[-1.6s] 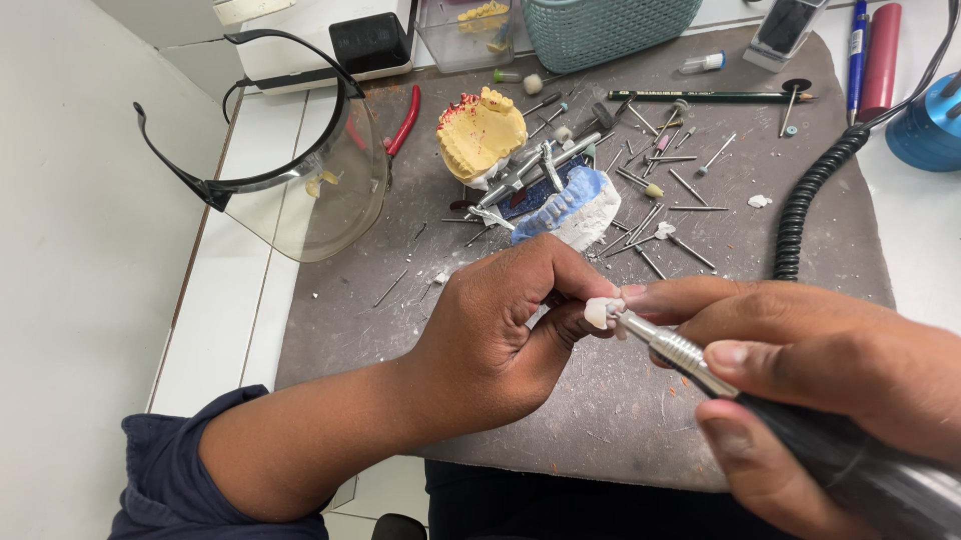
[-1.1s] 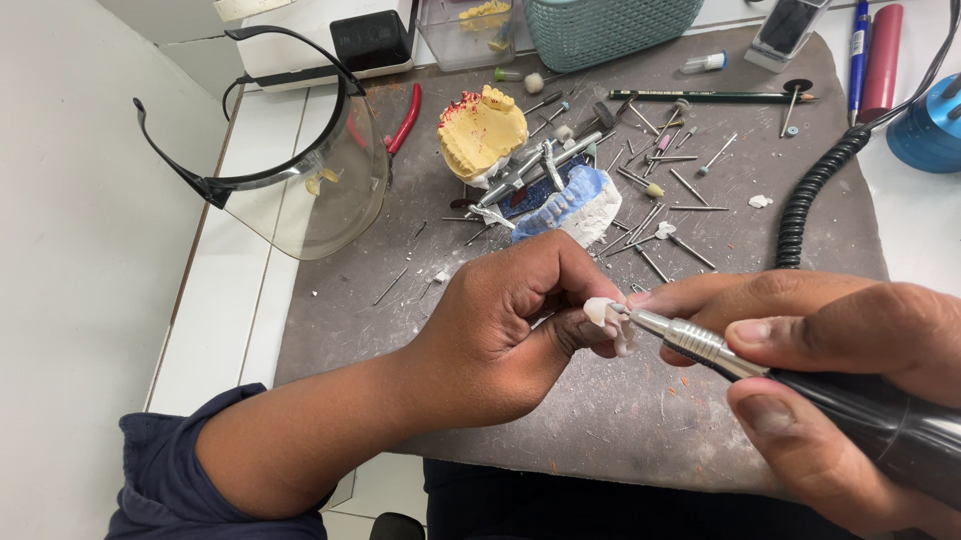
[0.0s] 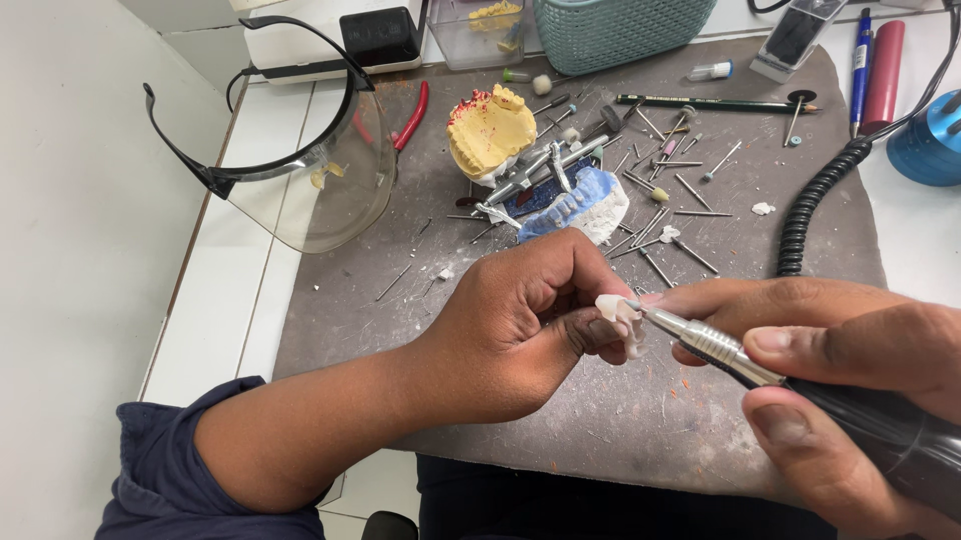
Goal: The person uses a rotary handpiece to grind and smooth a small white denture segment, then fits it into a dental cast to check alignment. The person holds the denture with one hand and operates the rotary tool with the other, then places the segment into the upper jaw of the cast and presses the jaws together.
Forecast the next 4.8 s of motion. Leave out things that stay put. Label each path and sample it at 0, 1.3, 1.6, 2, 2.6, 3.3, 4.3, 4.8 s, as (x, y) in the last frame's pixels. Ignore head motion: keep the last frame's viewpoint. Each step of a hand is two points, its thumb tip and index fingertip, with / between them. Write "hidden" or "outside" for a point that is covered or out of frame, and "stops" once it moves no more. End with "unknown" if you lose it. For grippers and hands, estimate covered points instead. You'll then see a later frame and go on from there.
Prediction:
small white denture segment: (622, 318) (621, 301) (624, 302) (624, 305) (625, 298) (627, 308) stops
black and silver rotary handpiece: (826, 405) (811, 396) (830, 405) (830, 416) (848, 400) (817, 409) (815, 412) (816, 418)
left hand: (622, 326)/(616, 312) (603, 306)/(633, 287) (605, 304)/(632, 294) (604, 305)/(630, 298) (603, 298)/(630, 289) (601, 309)/(630, 301) (608, 318)/(629, 308) (605, 320)/(629, 305)
right hand: (751, 380)/(758, 316) (730, 341)/(719, 286) (773, 355)/(706, 343) (761, 354)/(707, 345) (796, 331)/(740, 332) (740, 364)/(714, 320) (771, 393)/(765, 338) (721, 339)/(670, 318)

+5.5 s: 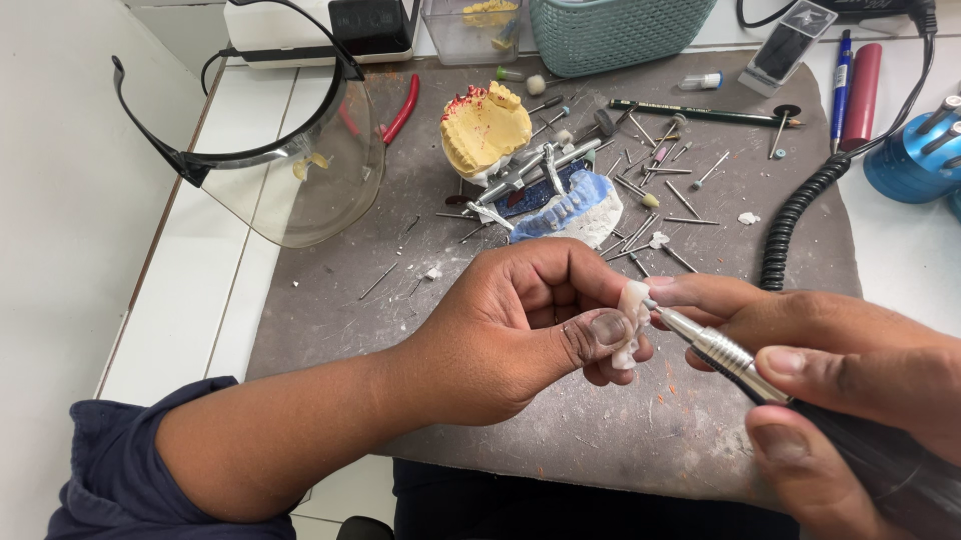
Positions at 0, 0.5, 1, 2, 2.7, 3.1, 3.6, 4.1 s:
black and silver rotary handpiece: (823, 424) (828, 428) (816, 422) (824, 435) (823, 427) (836, 410) (844, 415) (853, 413)
left hand: (618, 326)/(633, 316) (618, 331)/(632, 317) (612, 326)/(628, 316) (596, 310)/(635, 310) (607, 314)/(631, 317) (611, 324)/(626, 319) stops
right hand: (793, 402)/(772, 370) (766, 386)/(746, 341) (759, 371)/(722, 333) (759, 367)/(708, 343) (776, 405)/(770, 356) (771, 374)/(776, 316) (772, 365)/(770, 318) (792, 367)/(785, 322)

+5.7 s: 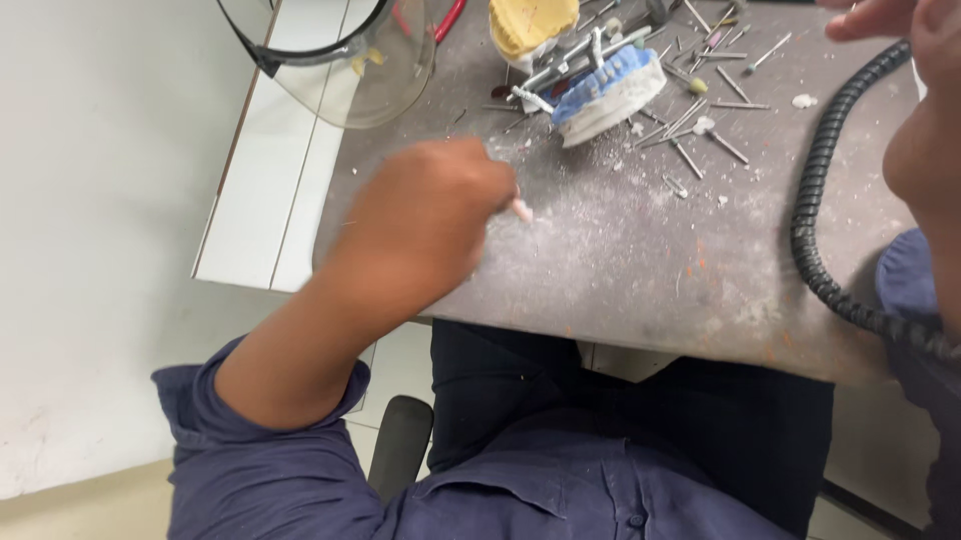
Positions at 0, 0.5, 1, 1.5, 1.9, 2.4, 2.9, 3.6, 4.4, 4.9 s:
small white denture segment: (520, 208) (489, 235) (496, 272) (366, 469) outside outside outside outside outside (293, 398)
black and silver rotary handpiece: hidden outside outside (939, 250) (917, 350) (872, 301) (874, 259) (876, 250) (885, 259) (870, 298)
left hand: (499, 197)/(514, 197) (460, 227)/(474, 236) (467, 270)/(474, 271) (348, 478)/(372, 427) outside outside outside outside outside (266, 391)/(279, 395)
right hand: (869, 23)/(838, 39) outside/(830, 23) (863, 171)/(867, 162) (925, 375)/(960, 312) (841, 428)/outside (793, 420)/(889, 355) (812, 361)/(868, 300) (814, 350)/(874, 290) (818, 358)/(883, 296) (775, 399)/(853, 341)

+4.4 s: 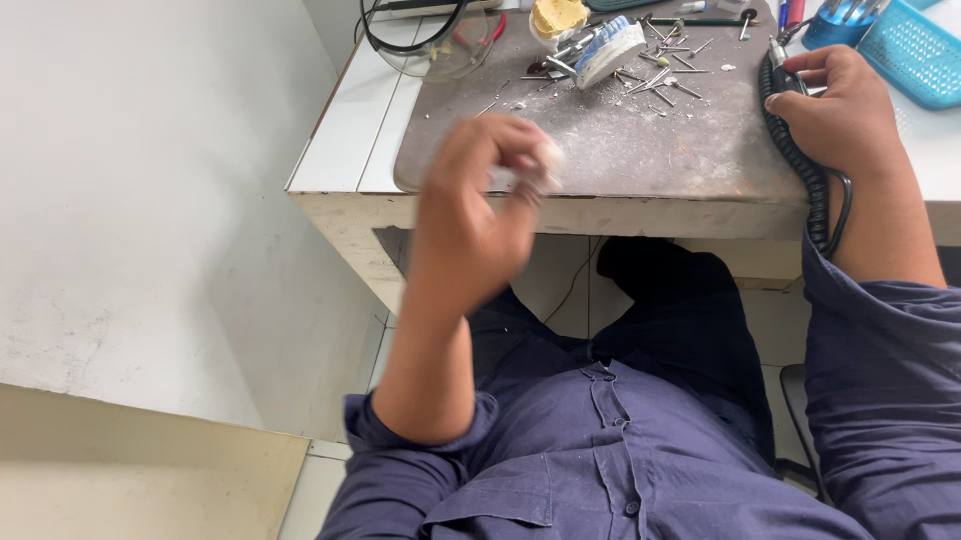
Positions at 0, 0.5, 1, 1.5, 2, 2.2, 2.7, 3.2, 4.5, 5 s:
small white denture segment: (547, 159) (478, 78) (467, 155) (421, 80) (444, 154) (421, 77) (548, 225) (539, 279) (683, 289) (798, 230)
black and silver rotary handpiece: (787, 84) (785, 83) (786, 83) (786, 84) (785, 79) (788, 82) (801, 97) stops
left hand: (543, 169)/(539, 154) (463, 74)/(473, 73) (463, 131)/(467, 131) (435, 68)/(422, 78) (458, 151)/(443, 141) (432, 64)/(434, 56) (528, 223)/(559, 209) (525, 290)/(548, 258) (660, 294)/(681, 237) (629, 85)/(612, 8)
right hand: (759, 93)/(782, 52) (739, 80)/(769, 42) (741, 82)/(772, 41) (738, 78)/(770, 45) (737, 78)/(771, 41) (751, 60)/(792, 26) (784, 40)/(805, 8) (880, 51)/(888, 38) (691, 298)/(731, 263) outside

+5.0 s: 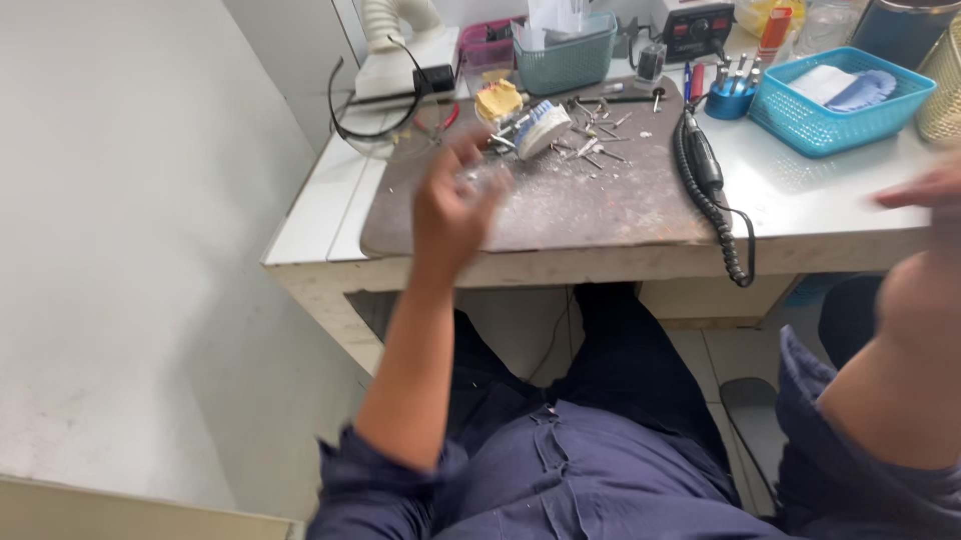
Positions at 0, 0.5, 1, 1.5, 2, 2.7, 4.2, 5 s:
small white denture segment: (643, 259) (728, 200) (820, 137) (685, 216) (568, 308) (580, 307) (554, 302) (530, 272)
hinged dental cast with yellow and blue jaws: (521, 117) (528, 118) (551, 115) (525, 204) (495, 279) (553, 298) (554, 302) (587, 359)
left hand: (515, 158)/(494, 105) (553, 82)/(513, 86) (581, 97)/(523, 55) (527, 192)/(488, 130) (510, 287)/(444, 244) (581, 309)/(519, 261) (568, 303)/(506, 264) (545, 312)/(543, 263)
right hand: (833, 202)/(871, 193) outside (828, 153)/(854, 138) (686, 242)/(698, 191) (567, 328)/(581, 289) (585, 327)/(591, 295) (569, 316)/(564, 291) (577, 307)/(539, 272)

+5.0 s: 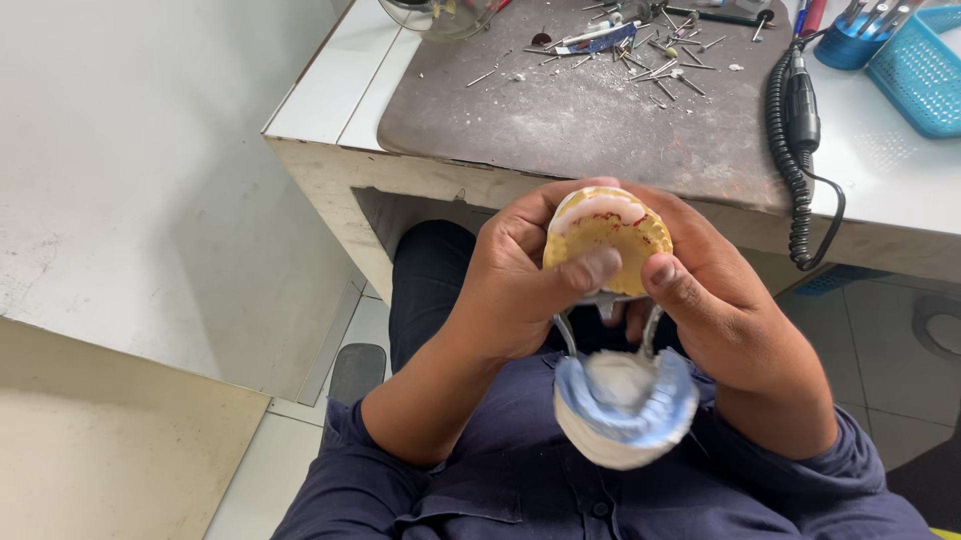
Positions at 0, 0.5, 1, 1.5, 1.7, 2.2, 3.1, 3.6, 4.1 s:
small white denture segment: (598, 206) (599, 190) (585, 204) (596, 198) (599, 198) (605, 355) (603, 432) (591, 344) (688, 398)
hinged dental cast with yellow and blue jaws: (613, 315) (614, 311) (600, 317) (616, 315) (625, 312) (603, 321) (604, 401) (585, 312) (688, 361)
left hand: (605, 260)/(613, 197) (576, 252)/(602, 177) (512, 201)/(592, 186) (545, 182)/(622, 197) (549, 188)/(619, 201) (601, 367)/(598, 265) (616, 429)/(619, 382) (598, 360)/(584, 264) (675, 411)/(643, 306)
right hand: (658, 265)/(604, 208) (662, 227)/(608, 198) (642, 249)/(598, 187) (646, 236)/(614, 190) (646, 227)/(614, 194) (650, 399)/(589, 207) (641, 474)/(602, 331) (637, 389)/(578, 227) (729, 459)/(649, 269)

